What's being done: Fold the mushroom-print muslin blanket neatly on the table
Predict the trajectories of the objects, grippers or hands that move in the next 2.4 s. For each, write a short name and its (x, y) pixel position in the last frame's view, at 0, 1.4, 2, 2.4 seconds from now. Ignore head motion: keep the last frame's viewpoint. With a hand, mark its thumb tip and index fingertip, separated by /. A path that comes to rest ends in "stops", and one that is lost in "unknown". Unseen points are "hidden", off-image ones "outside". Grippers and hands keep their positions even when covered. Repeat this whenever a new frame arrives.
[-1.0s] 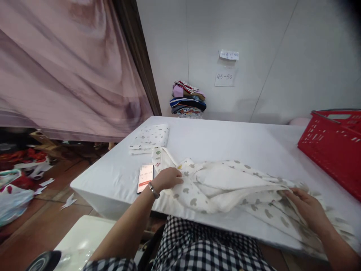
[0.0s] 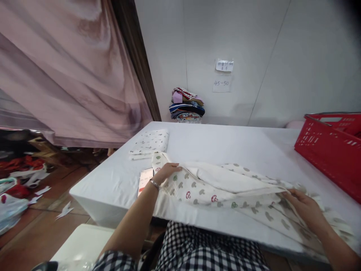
left hand: (183, 169)/(183, 169) (173, 193)/(176, 192) (166, 182)/(165, 185) (168, 188)/(161, 191)

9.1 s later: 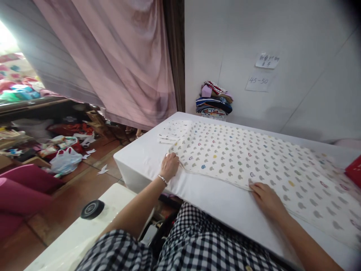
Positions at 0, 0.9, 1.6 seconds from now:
smartphone with lit screen: (168, 167) (167, 165) (154, 158)
left hand: (177, 162)/(178, 163) (181, 166)/(184, 167) (167, 158)/(168, 159)
right hand: (253, 191)/(248, 187) (230, 182)/(227, 179) (229, 181)/(226, 179)

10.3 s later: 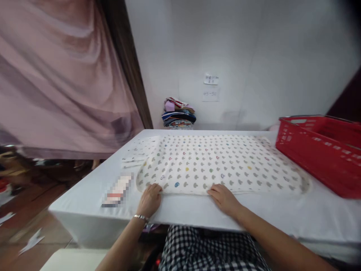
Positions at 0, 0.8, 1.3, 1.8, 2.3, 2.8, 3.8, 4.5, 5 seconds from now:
mushroom-print muslin blanket: (214, 161) (204, 155) (210, 156) (211, 157) (209, 154) (209, 152) (215, 159) (219, 158) (213, 157)
left hand: (157, 196)/(163, 193) (167, 192)/(172, 190) (212, 192)/(218, 189) (220, 195)/(222, 194) (232, 191)/(231, 194) (232, 195)/(234, 194) (233, 199)/(234, 199) (187, 194)/(188, 199) (143, 184)/(139, 185)
right hand: (214, 195)/(209, 195) (268, 190)/(262, 187) (274, 193)/(269, 193) (270, 198)/(263, 195) (257, 192)/(255, 195) (276, 193)/(273, 196) unknown

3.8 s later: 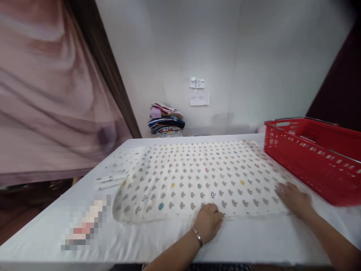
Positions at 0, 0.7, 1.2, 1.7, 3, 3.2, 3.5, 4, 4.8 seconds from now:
mushroom-print muslin blanket: (202, 173) (204, 173) (199, 171) (200, 174) (205, 174) (212, 174) (227, 170) (231, 172) (238, 169)
left hand: (221, 222)/(224, 220) (169, 222)/(171, 226) (117, 213)/(113, 213) (114, 208)/(116, 214) unknown

